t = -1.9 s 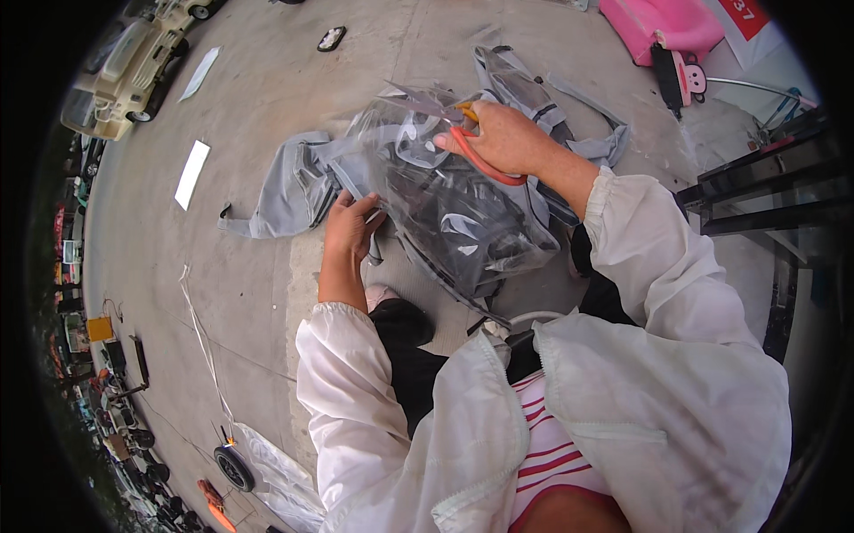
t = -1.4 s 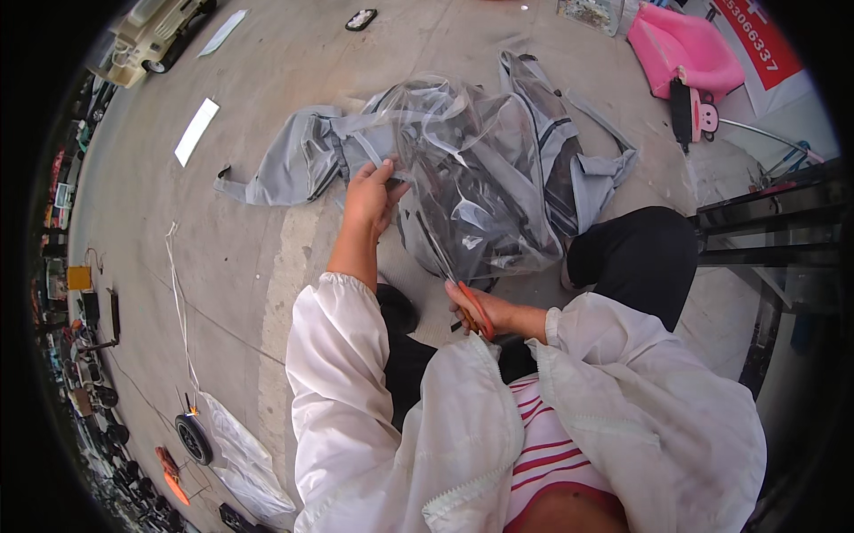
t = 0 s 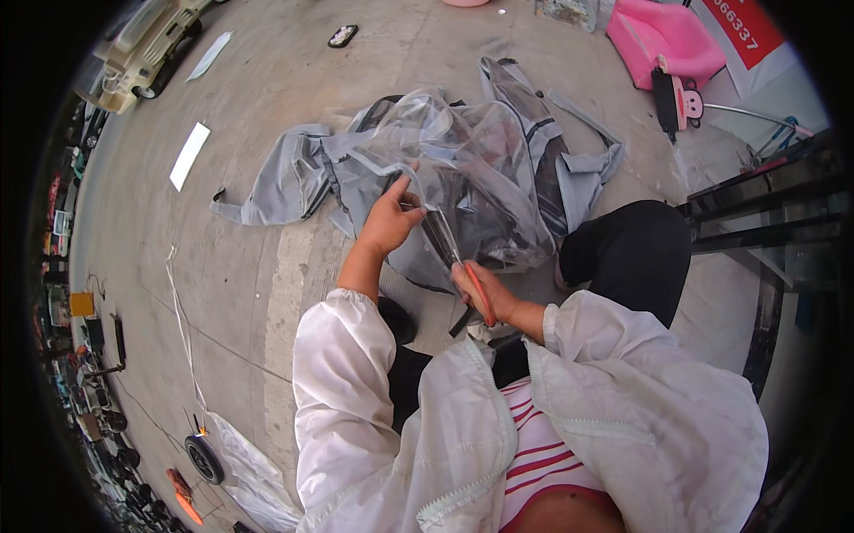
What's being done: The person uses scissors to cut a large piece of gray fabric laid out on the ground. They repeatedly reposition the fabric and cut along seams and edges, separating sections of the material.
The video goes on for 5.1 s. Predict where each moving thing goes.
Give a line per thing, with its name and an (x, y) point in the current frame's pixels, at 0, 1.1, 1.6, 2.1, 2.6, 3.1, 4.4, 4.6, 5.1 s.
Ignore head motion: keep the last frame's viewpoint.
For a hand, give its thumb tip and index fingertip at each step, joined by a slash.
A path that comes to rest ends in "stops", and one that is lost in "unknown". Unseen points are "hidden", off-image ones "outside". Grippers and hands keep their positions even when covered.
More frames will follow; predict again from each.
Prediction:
orange-handled scissors: (460, 264) (449, 258) (446, 255) (444, 259) (443, 256) (442, 253) (434, 270) stops
gray fabric cover with clear plastic panels: (434, 180) (439, 178) (434, 178) (431, 179) (430, 180) (437, 182) (439, 196) stops
left hand: (425, 214)/(417, 165) (415, 217)/(406, 196) (398, 219)/(389, 213) (397, 222)/(379, 202) (401, 224)/(380, 197) (405, 234)/(390, 205) (374, 231)/(378, 216) (388, 238)/(380, 208) (400, 239)/(379, 200)
right hand: (454, 268)/(460, 283) (440, 258)/(450, 290) (437, 261)/(458, 288) (438, 262)/(456, 292) (436, 261)/(457, 290) (437, 252)/(457, 287) (429, 276)/(456, 298) (430, 267)/(444, 301) (431, 263)/(446, 300)

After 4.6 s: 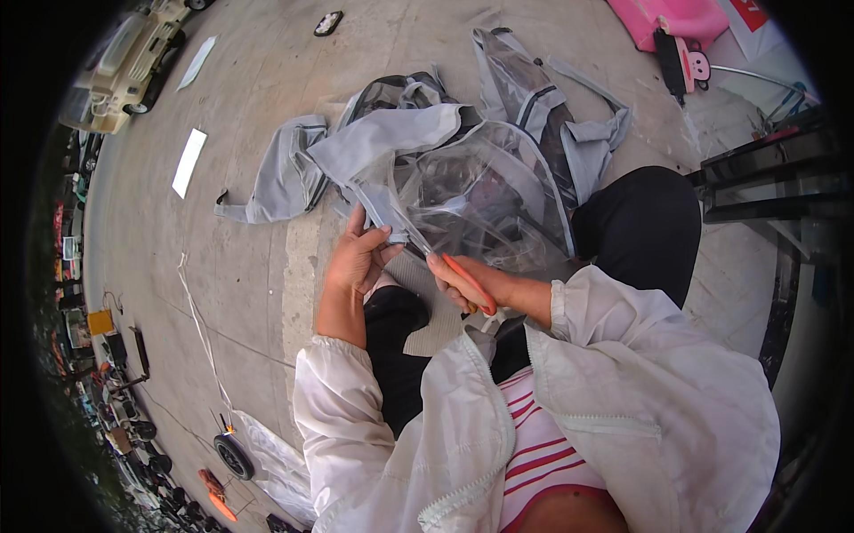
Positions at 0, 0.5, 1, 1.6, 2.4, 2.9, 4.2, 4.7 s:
orange-handled scissors: (438, 256) (438, 253) (436, 251) (439, 238) (439, 252) (430, 252) (420, 233) (418, 231)
left hand: (386, 229)/(376, 198) (398, 230)/(374, 190) (402, 233)/(374, 188) (411, 238)/(390, 199) (380, 208)/(365, 173) (379, 212)/(363, 174) (393, 233)/(376, 190) (391, 241)/(376, 197)
right hand: (431, 257)/(450, 289) (431, 254)/(451, 288) (429, 255)/(445, 280) (433, 239)/(451, 276) (428, 260)/(446, 287) (420, 259)/(443, 285) (410, 233)/(433, 265) (409, 233)/(440, 275)

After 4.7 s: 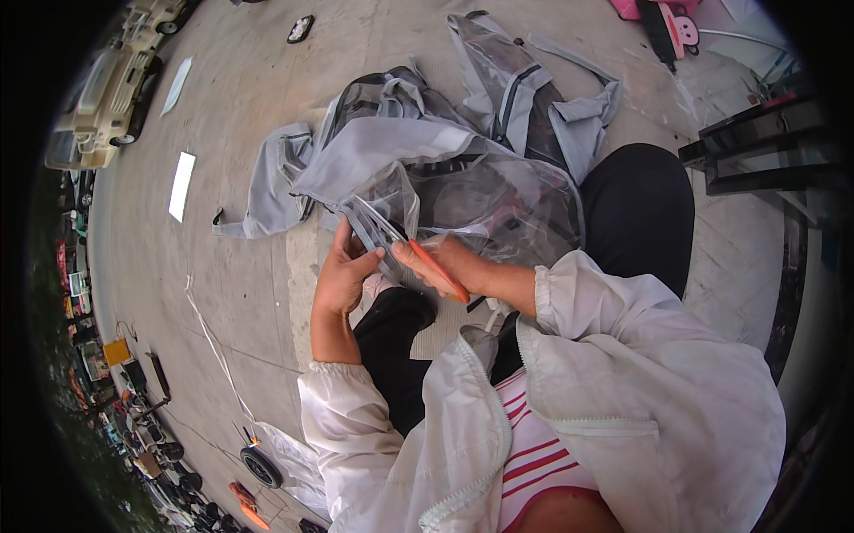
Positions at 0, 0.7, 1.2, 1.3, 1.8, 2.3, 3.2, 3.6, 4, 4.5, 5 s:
orange-handled scissors: (406, 240) (435, 286) (499, 154) (491, 137) (519, 27) (484, 241) (427, 283) (419, 286) (411, 283) (427, 269) (547, 226)
gray fabric cover with clear plastic panels: (430, 187) (411, 202) (404, 208) (398, 206) (422, 148) (437, 173) (438, 194) (438, 194) (441, 192) (453, 186) (449, 184)
left hand: (381, 251)/(362, 207) (296, 237)/(295, 238) (278, 231)/(283, 247) (268, 233)/(273, 247) (391, 250)/(393, 241) (405, 229)/(410, 233) (373, 253)/(379, 252) (373, 250)/(384, 251) (369, 240)/(387, 243) (375, 214)/(374, 220) (294, 143)/(326, 143)
right hand: (396, 244)/(433, 281) (440, 288)/(483, 294) (487, 179)/(498, 180) (481, 168)/(487, 163) (519, 41)/(525, 30) (476, 239)/(502, 263) (427, 276)/(443, 319) (418, 276)/(430, 323) (413, 264)/(410, 315) (428, 264)/(424, 310) (526, 237)/(543, 244)

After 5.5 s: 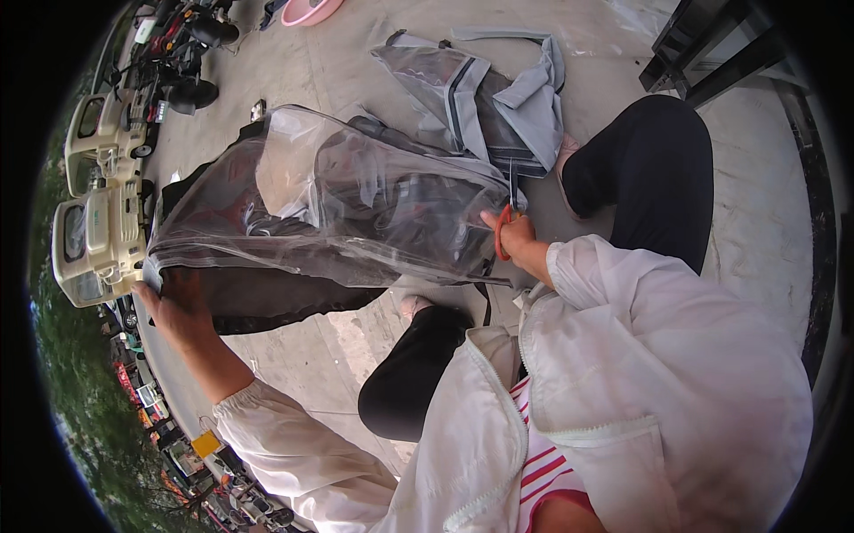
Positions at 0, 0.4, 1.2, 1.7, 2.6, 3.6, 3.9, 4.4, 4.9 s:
orange-handled scissors: (510, 208) (476, 135) (470, 75) (498, 254) (466, 261) (456, 247) (453, 244) (448, 227) (436, 212)
gray fabric cover with clear plastic panels: (347, 207) (314, 217) (419, 178) (420, 188) (425, 187) (419, 190) (415, 188) (412, 185) (408, 177)
left hand: (135, 285)/(150, 258) (123, 346)/(132, 311) (433, 254)/(443, 245) (452, 253)/(439, 242) (455, 258)/(461, 256) (465, 266)/(463, 258) (464, 268)/(464, 261) stops
right hand: (483, 216)/(505, 226) (454, 147)/(456, 145) (461, 83)/(495, 109) (491, 257)/(525, 282) (457, 265)/(492, 291) (444, 238)/(468, 266) (439, 230)/(456, 254) (432, 217)/(446, 234) (420, 201)/(435, 220)

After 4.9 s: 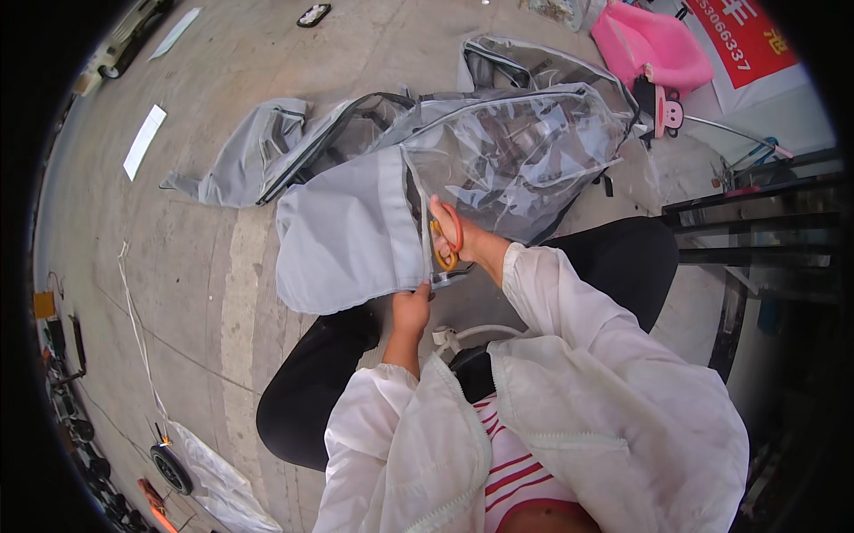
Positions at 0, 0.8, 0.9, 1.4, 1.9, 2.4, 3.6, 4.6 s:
orange-handled scissors: (436, 213) (433, 193) (432, 191) (437, 192) (441, 197) (492, 210) (476, 266) (458, 260)
gray fabric cover with clear plastic panels: (430, 167) (422, 163) (420, 161) (422, 170) (422, 167) (477, 164) (491, 159) (489, 160)
left hand: (427, 281)/(426, 277) (427, 290)/(425, 287) (426, 292)/(424, 288) (426, 308)/(426, 311) (425, 314)/(417, 314) (377, 180)/(390, 192) (420, 140)/(419, 142) (414, 124)/(409, 120)
right hand: (434, 194)/(426, 220) (432, 171)/(433, 207) (431, 172)/(435, 208) (433, 175)/(438, 209) (439, 187)/(445, 221) (498, 209)/(496, 244) (473, 281)/(482, 283) (453, 277)/(463, 276)

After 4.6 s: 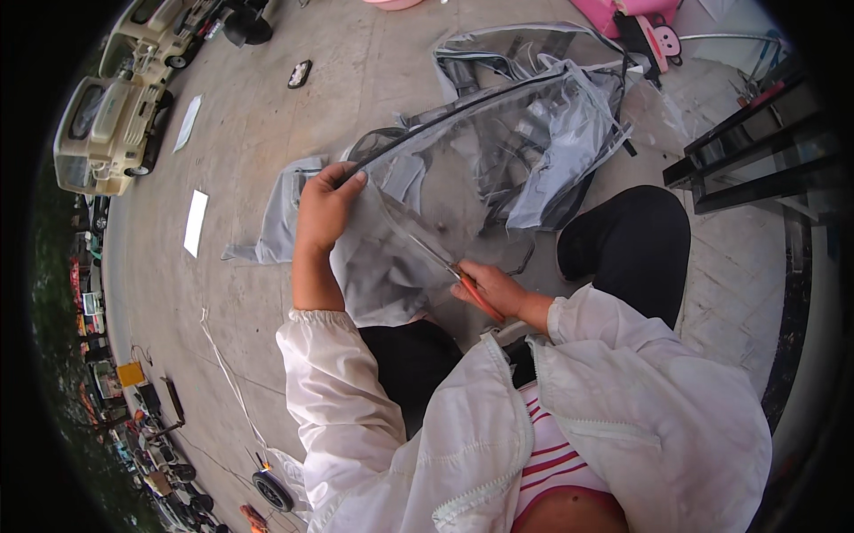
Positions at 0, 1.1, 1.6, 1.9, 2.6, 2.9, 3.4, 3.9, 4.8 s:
orange-handled scissors: (456, 272) (455, 269) (454, 268) (451, 263) (448, 256) (449, 260) (448, 258) (445, 260) (447, 251)
gray fabric cover with clear plastic panels: (440, 180) (444, 174) (446, 172) (447, 172) (454, 171) (454, 171) (455, 171) (458, 173) (464, 172)
left hand: (363, 177)/(363, 172) (361, 173)/(365, 170) (358, 173)/(362, 170) (363, 175)/(368, 171) (368, 178)/(371, 171) (365, 177)/(368, 171) (368, 178)/(369, 170) (392, 201)/(386, 177) (404, 210)/(398, 174)
right hand: (451, 290)/(468, 284) (461, 255)/(457, 296) (450, 276)/(467, 295) (446, 273)/(460, 287) (441, 266)/(456, 282) (442, 272)/(456, 281) (440, 268)/(458, 282) (437, 273)/(456, 280) (439, 257)/(458, 277)

